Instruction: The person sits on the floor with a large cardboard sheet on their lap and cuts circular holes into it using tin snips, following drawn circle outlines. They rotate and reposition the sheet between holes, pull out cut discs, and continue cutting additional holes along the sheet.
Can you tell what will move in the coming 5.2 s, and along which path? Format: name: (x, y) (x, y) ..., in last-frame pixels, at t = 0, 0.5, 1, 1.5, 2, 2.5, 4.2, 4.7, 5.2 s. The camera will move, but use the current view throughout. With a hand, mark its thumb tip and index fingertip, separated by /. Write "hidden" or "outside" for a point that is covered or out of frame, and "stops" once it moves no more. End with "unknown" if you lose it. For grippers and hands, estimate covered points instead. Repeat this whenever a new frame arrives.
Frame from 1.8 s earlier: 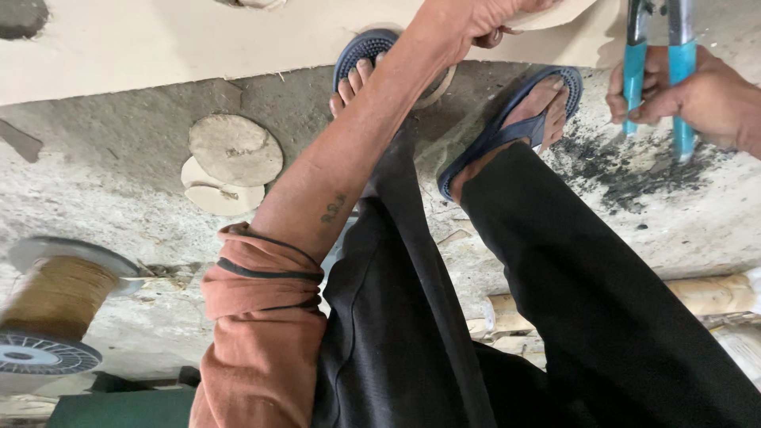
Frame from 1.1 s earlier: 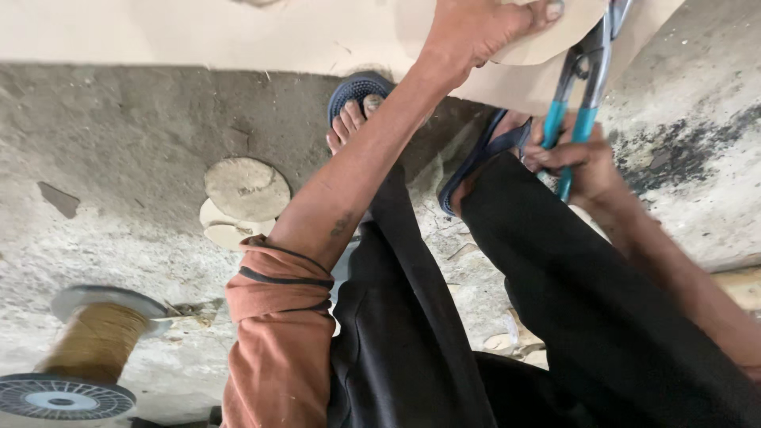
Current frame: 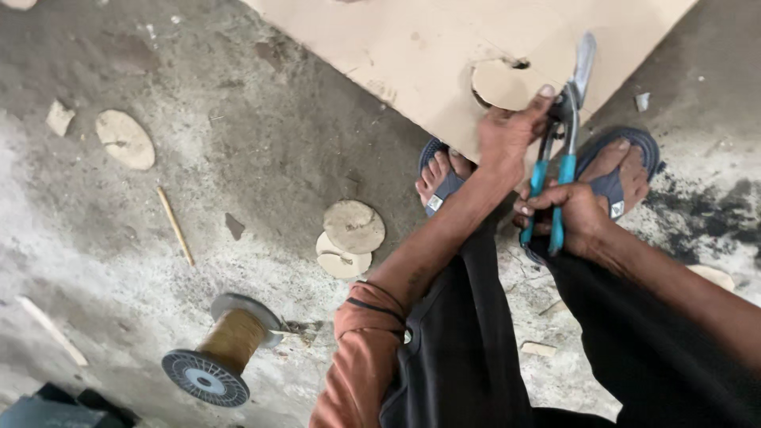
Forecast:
tin snips with teal handles: (560, 133) (583, 149) (509, 157) (537, 147) (555, 140) (557, 141) (552, 152) (555, 149) (538, 157)
large cardboard sheet: (452, 42) (446, 44) (408, 46) (421, 37) (428, 33) (419, 31) (416, 121) (447, 146) (477, 171)
cardboard disc with center slit: (521, 67) (539, 67) (467, 83) (497, 69) (509, 67) (500, 71) (499, 117) (488, 124) (476, 130)
left hand: (548, 95)/(540, 106) (554, 86)/(550, 79) (477, 99)/(468, 89) (506, 87)/(496, 78) (519, 82)/(508, 76) (513, 88)/(498, 73) (501, 102)/(499, 100) unknown
right hand: (532, 201)/(525, 196) (561, 236)/(543, 222) (499, 222)/(470, 211) (524, 250)/(491, 188) (532, 223)/(513, 190) (555, 247)/(540, 203) (547, 249)/(519, 225) (558, 235)/(540, 218) (558, 243)/(518, 217)

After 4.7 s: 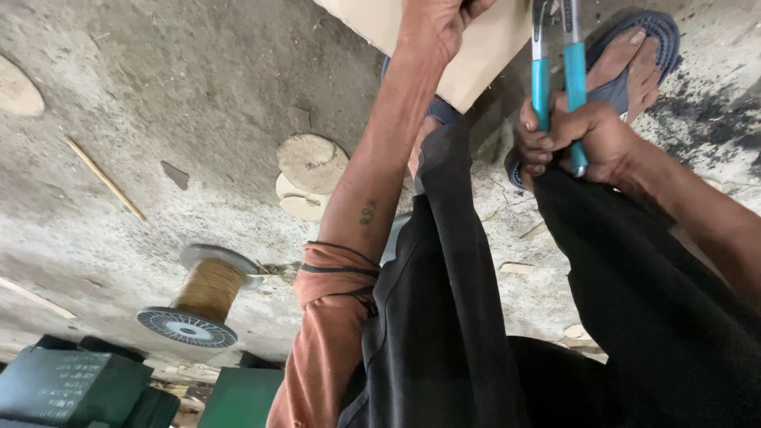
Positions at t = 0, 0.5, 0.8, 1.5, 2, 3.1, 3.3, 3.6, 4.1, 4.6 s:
tin snips with teal handles: (556, 30) (534, 43) (527, 48) (505, 58) (555, 52) (523, 15) (515, 27) (512, 42) (524, 22) (522, 24)
large cardboard sheet: (418, 39) (457, 71) (461, 71) (445, 93) outside outside outside outside outside outside
cardboard disc with center slit: (469, 2) (455, 12) (453, 22) (418, 25) (427, 11) outside outside outside outside outside
right hand: (551, 145)/(531, 125) (553, 154)/(505, 126) (530, 168)/(519, 137) (521, 179)/(497, 142) (541, 191)/(524, 152) (461, 126)/(451, 84) (463, 135)/(446, 89) (472, 156)/(452, 110) (490, 129)/(460, 82) (468, 107)/(452, 91)

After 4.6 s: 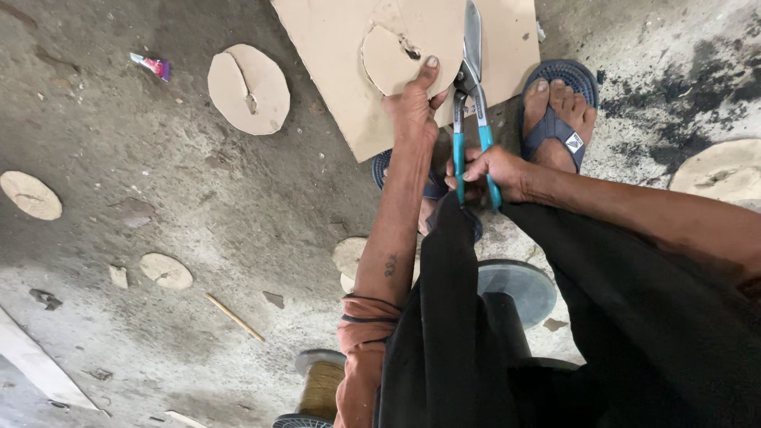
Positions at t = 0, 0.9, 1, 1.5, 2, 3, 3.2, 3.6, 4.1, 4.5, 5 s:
tin snips with teal handles: (470, 105) (489, 79) (506, 74) (510, 59) (515, 35) (430, 133) (425, 134) (426, 136) (435, 131) (426, 111) (424, 162)
large cardboard sheet: (333, 53) (337, 48) (334, 55) (335, 57) (337, 65) (425, 42) (427, 45) (421, 49) (423, 52) (409, 47) (432, 77)
cardboard disc with center slit: (411, 51) (408, 51) (410, 53) (410, 54) (411, 51) (346, 94) (342, 97) (340, 106) (349, 119) (342, 119) (342, 140)
left hand: (435, 61)/(421, 60) (430, 63)/(417, 58) (429, 63)/(417, 58) (428, 66)/(423, 67) (428, 65)/(424, 63) (353, 122)/(331, 101) (358, 127)/(338, 111) (368, 106)/(363, 104) (377, 120)/(371, 118) (367, 122)/(363, 118) (366, 150)/(366, 144)
right hand: (458, 176)/(442, 170) (503, 161)/(497, 151) (533, 147)/(525, 137) (544, 135)/(540, 131) (552, 93)/(544, 103) (440, 214)/(435, 198) (442, 222)/(432, 205) (460, 206)/(437, 193) (475, 196)/(456, 181) (479, 156)/(455, 156) (475, 220)/(448, 206)

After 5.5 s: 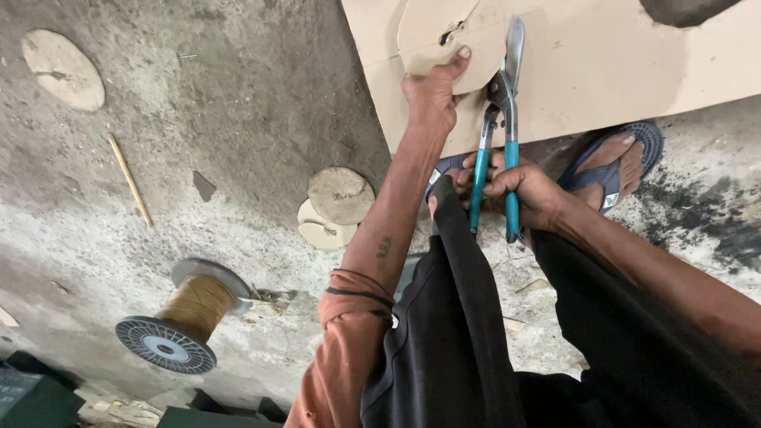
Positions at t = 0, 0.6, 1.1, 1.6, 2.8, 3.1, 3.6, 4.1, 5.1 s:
tin snips with teal handles: (501, 119) (513, 124) (545, 106) (581, 74) (559, 94) (595, 103) (589, 115) (603, 116) (611, 94)
large cardboard sheet: (577, 59) (585, 81) (618, 96) (660, 70) (629, 78) (642, 82) (661, 75) (672, 75) (608, 97)
cardboard disc with center slit: (449, 36) (455, 54) (508, 34) (549, 7) (521, 7) (528, 13) (533, 30) (530, 54) (523, 63)
left hand: (465, 50)/(455, 47) (468, 69)/(460, 67) (498, 16)/(487, 5) outside (542, 39)/(529, 32) (551, 45)/(532, 32) (552, 71)/(531, 47) (549, 101)/(524, 74) (540, 105)/(513, 77)
right hand: (494, 193)/(470, 166) (498, 199)/(495, 177) (522, 194)/(507, 160) (547, 148)/(542, 120) (517, 177)/(518, 168) (583, 198)/(566, 181) (575, 197)/(571, 183) (608, 203)/(592, 171) (646, 173)/(646, 162)

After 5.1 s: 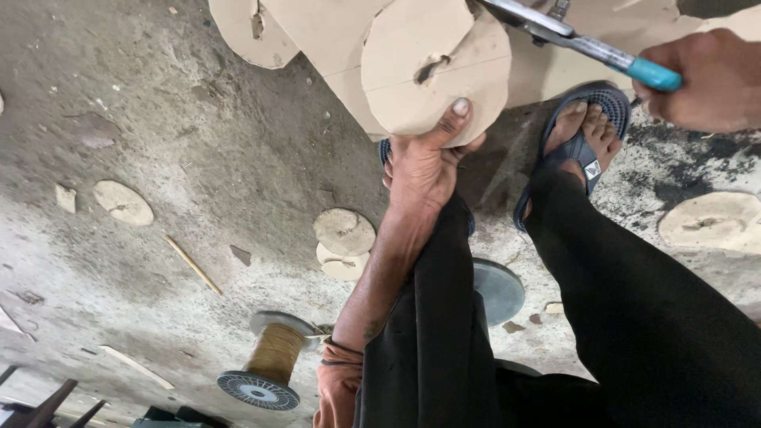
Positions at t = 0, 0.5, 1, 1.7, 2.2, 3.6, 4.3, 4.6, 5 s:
tin snips with teal handles: (577, 42) (606, 89) (559, 93) (685, 226) outside outside outside outside outside
large cardboard sheet: (541, 65) (511, 30) outside outside (270, 388) outside outside stops
cardboard disc with center slit: (435, 71) (251, 128) stops
left hand: (458, 109)/(438, 83) (358, 128)/(345, 107) (463, 111)/(458, 12) (354, 36)/(281, 21) outside (670, 374)/outside outside outside outside
right hand: (651, 112)/(648, 98) (623, 179)/(612, 170) (556, 169)/(550, 156) (644, 251)/(627, 243) outside outside outside outside outside

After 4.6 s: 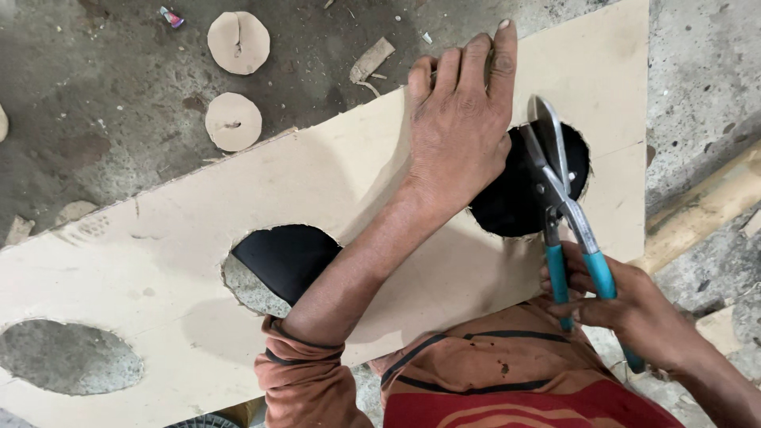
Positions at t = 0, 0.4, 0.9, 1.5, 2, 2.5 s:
tin snips with teal handles: (561, 214) (558, 203) (556, 205) (565, 191) (553, 182) (573, 190)
left hand: (486, 121)/(500, 23) (485, 131)/(497, 29) (493, 133)/(500, 21) (493, 115)/(507, 7) (481, 99)/(497, 2) (495, 114)/(508, 7)
right hand: (585, 318)/(563, 253) (572, 290)/(559, 247) (559, 282)/(551, 255) (552, 263)/(558, 252) (539, 242)/(549, 241) (558, 260)/(557, 248)

